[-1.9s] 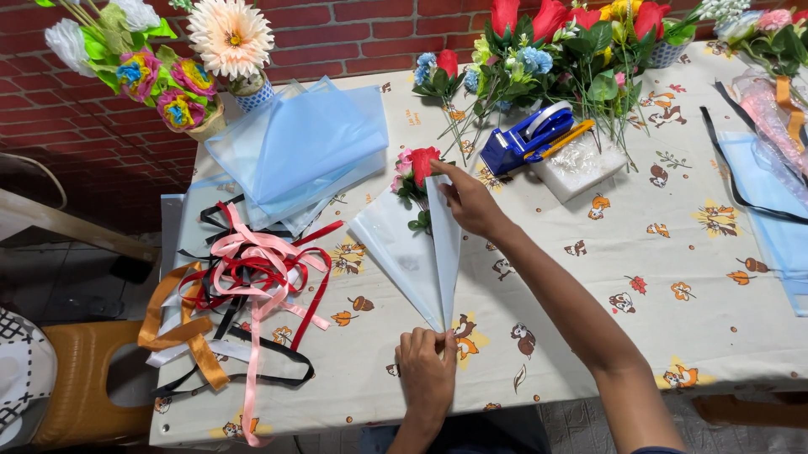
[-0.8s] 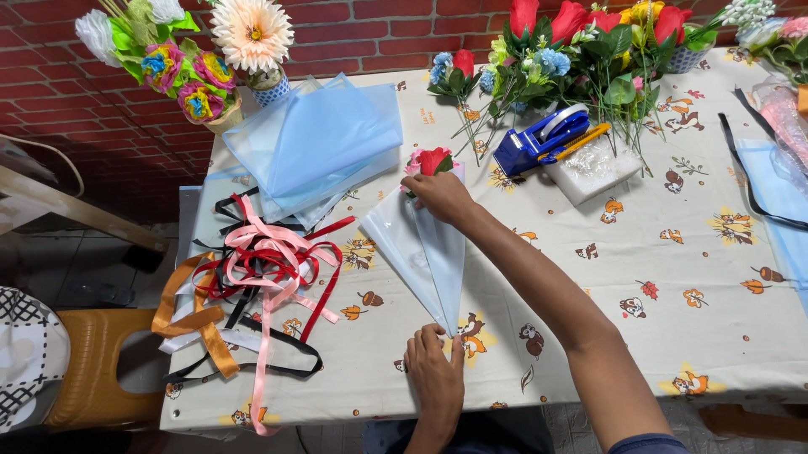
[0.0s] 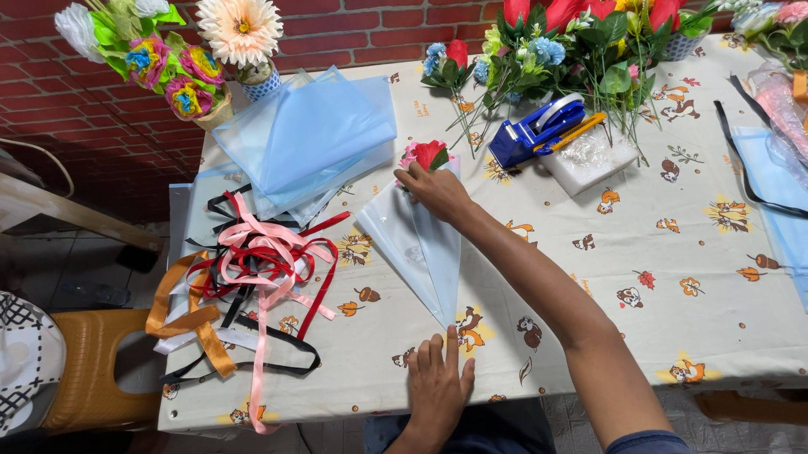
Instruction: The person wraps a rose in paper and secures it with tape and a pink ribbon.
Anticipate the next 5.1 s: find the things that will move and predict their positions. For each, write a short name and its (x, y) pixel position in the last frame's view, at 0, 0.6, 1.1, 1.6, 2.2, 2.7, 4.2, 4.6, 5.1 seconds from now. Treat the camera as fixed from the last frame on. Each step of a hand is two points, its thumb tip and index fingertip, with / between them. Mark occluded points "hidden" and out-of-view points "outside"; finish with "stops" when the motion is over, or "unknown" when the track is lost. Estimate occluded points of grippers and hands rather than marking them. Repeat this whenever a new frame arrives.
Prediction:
light blue wrapping sheet: (419, 245) (421, 238) (422, 235) (420, 237) (420, 237) (424, 237) (432, 236) (443, 232) (448, 229)
left hand: (471, 361)/(451, 327) (473, 364)/(457, 327) (475, 364)/(457, 325) (476, 364)/(456, 327) (476, 365)/(456, 326) (478, 365)/(458, 325) (428, 310)/(413, 285) (443, 306)/(444, 275) (455, 291)/(460, 273)
right hand: (413, 195)/(403, 176) (445, 211)/(438, 207) (421, 277)/(411, 247) (408, 239)/(407, 214) (400, 237)/(400, 211) (448, 281)/(448, 284) (464, 335)/(472, 333) (467, 334)/(470, 329) (463, 330)/(463, 325)

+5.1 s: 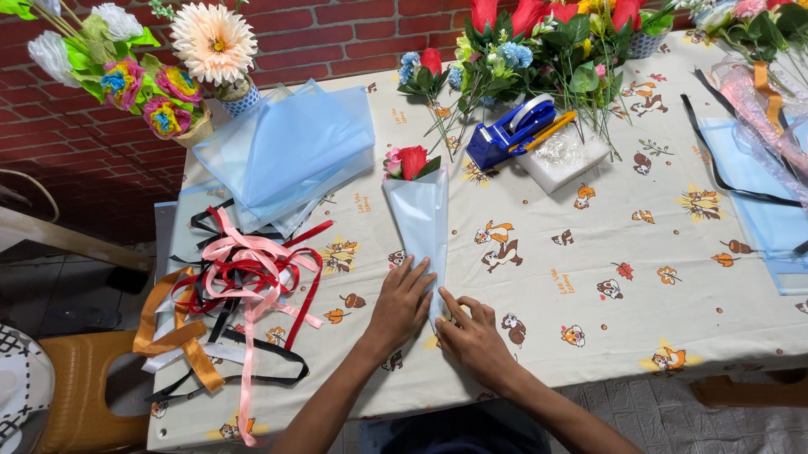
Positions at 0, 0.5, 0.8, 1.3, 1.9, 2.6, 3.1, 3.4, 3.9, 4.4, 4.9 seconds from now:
red rose with pink blossoms: (410, 163) (410, 163) (410, 163) (410, 163) (410, 163) (410, 163) (409, 171) (410, 167) (408, 171) (403, 178) (405, 180)
light blue wrapping sheet: (422, 232) (422, 237) (421, 238) (421, 238) (421, 239) (422, 240) (426, 248) (427, 243) (426, 248) (433, 250) (441, 249)
left hand: (431, 293)/(436, 275) (436, 294)/(436, 278) (437, 296)/(435, 280) (436, 296)/(434, 280) (436, 295)/(434, 279) (428, 286)/(433, 275) (420, 219)/(421, 202) (427, 218)/(430, 187) (426, 215)/(424, 188) (416, 216)/(408, 203) (420, 211)/(408, 204)
right hand: (441, 331)/(441, 326) (435, 339)/(443, 338) (437, 338)/(440, 338) (437, 338)/(440, 340) (442, 338)/(449, 329) (431, 349)/(435, 334) (431, 342)/(437, 344) (429, 342)/(438, 347) (434, 346)/(443, 351) (469, 340)/(478, 344) (489, 336)/(498, 339)

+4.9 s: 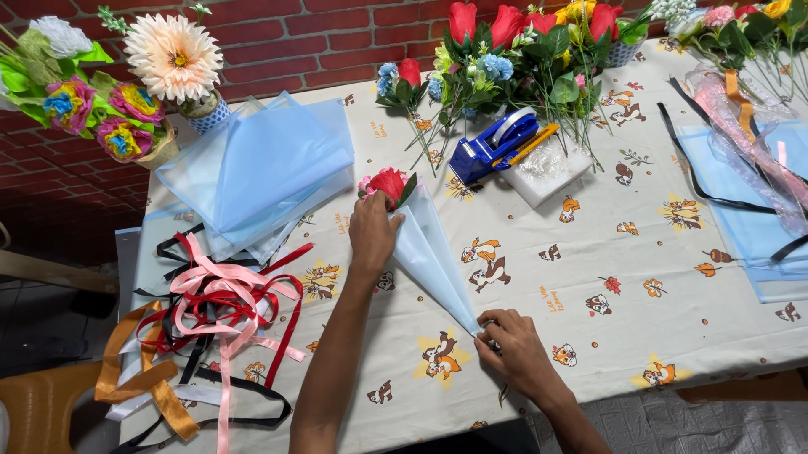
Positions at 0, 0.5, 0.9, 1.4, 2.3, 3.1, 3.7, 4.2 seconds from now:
red rose with pink blossoms: (386, 187) (385, 187) (350, 198) (344, 203) (335, 194) (337, 189) (336, 192) (339, 184)
light blue wrapping sheet: (425, 255) (425, 254) (410, 251) (405, 254) (405, 247) (408, 242) stops
left hand: (402, 217)/(390, 210) (399, 220)/(394, 218) (385, 222)/(371, 227) (379, 223)/(375, 223) (378, 215)/(374, 220) (374, 210)/(377, 215) (374, 213)/(377, 216) (377, 216)/(379, 217)
right hand: (477, 343)/(487, 345) (479, 343)/(490, 344) (493, 320)/(497, 320) (486, 316)/(494, 320) (484, 306)/(483, 303) (497, 303)/(490, 293) (492, 304)/(481, 289) (495, 307)/(479, 299)

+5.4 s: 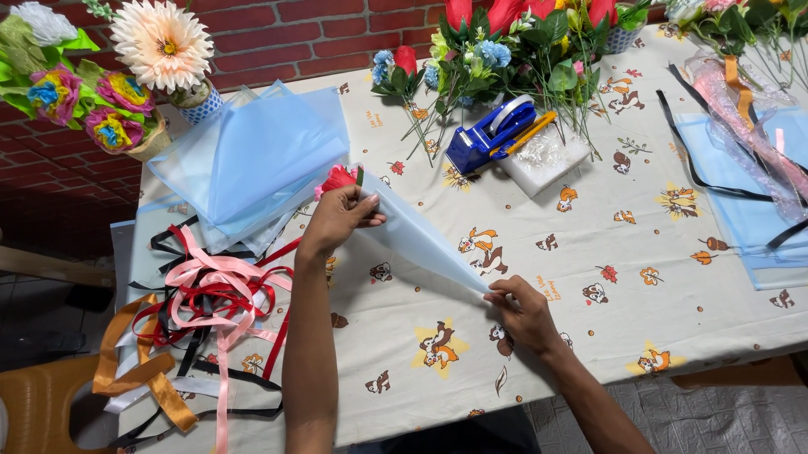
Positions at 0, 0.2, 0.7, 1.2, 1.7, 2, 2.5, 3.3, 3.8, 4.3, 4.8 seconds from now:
left hand: (376, 200)/(378, 201) (375, 199)/(379, 201) (379, 197)/(380, 198) (381, 197)/(384, 200) (387, 209)/(385, 202) (389, 204)/(381, 200) (382, 216)/(378, 211) (391, 204)/(383, 199) (392, 209)/(388, 211) (400, 238)/(394, 214) (394, 216)/(389, 208)
right hand: (488, 299)/(490, 289) (489, 296)/(488, 285) (487, 295)/(484, 283) (489, 292)/(487, 282) (490, 291)/(489, 283) (491, 291)/(488, 283) (498, 292)/(494, 286) stops

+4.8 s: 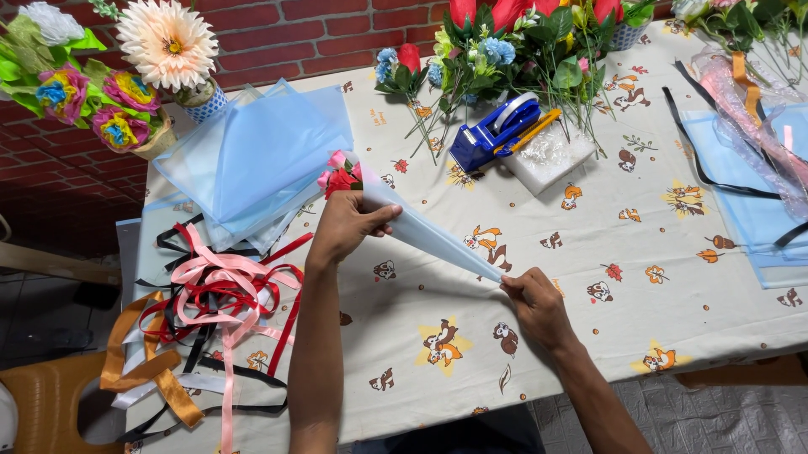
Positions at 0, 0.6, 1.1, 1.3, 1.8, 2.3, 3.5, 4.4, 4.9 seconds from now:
red rose with pink blossoms: (341, 177) (333, 171) (333, 172) (333, 173) (340, 180) (344, 181) (316, 178) (270, 176) (274, 179)
light blue wrapping sheet: (418, 230) (412, 225) (412, 225) (412, 226) (424, 236) (425, 238) (406, 226) (373, 220) (376, 225)
left hand: (397, 214)/(392, 206) (387, 205)/(384, 202) (386, 203)/(381, 197) (389, 207)/(381, 197) (398, 205)/(392, 201) (402, 210)/(398, 206) (381, 206)/(374, 205) (348, 204)/(340, 207) (352, 207)/(344, 208)
right hand: (504, 286)/(504, 286) (504, 288)/(506, 284) (507, 285)/(509, 283) (509, 281)/(512, 283) (496, 292)/(500, 280) (496, 291)/(497, 293) (512, 277)/(509, 279) (483, 132)/(484, 139) (470, 132)/(472, 144)

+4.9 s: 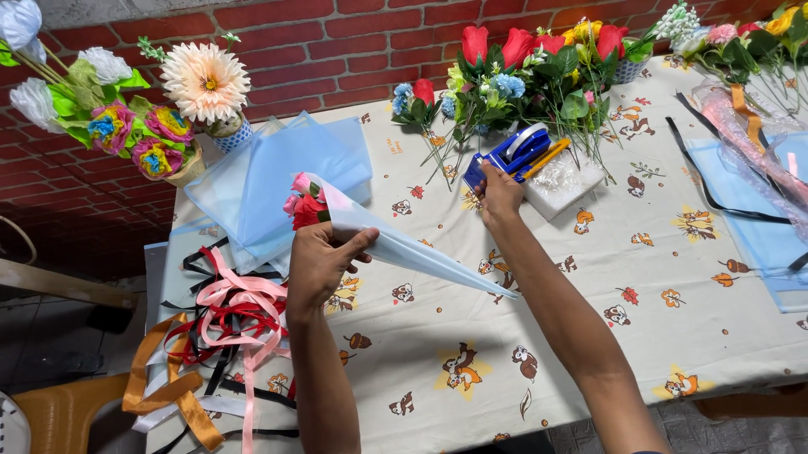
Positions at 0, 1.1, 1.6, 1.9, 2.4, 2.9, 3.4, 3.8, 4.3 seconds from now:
red rose with pink blossoms: (307, 206) (332, 208) (389, 219) (394, 223) (393, 229) (395, 229) (400, 228) stops
light blue wrapping sheet: (399, 248) (420, 268) (460, 301) (458, 309) (456, 315) (466, 313) (467, 315) (466, 311) (465, 309)
left hand: (378, 232)/(369, 233) (398, 247)/(391, 245) (443, 275)/(433, 273) (449, 285)/(442, 279) (451, 287)/(441, 286) (450, 283)/(447, 283) stops
right hand: (482, 162)/(484, 172) (455, 207)/(454, 202) (456, 260)/(433, 233) (448, 266)/(439, 246) (448, 269)/(431, 242) (453, 266)/(437, 246) (450, 270)/(442, 242) (462, 251)/(463, 222) (448, 268)/(452, 232)

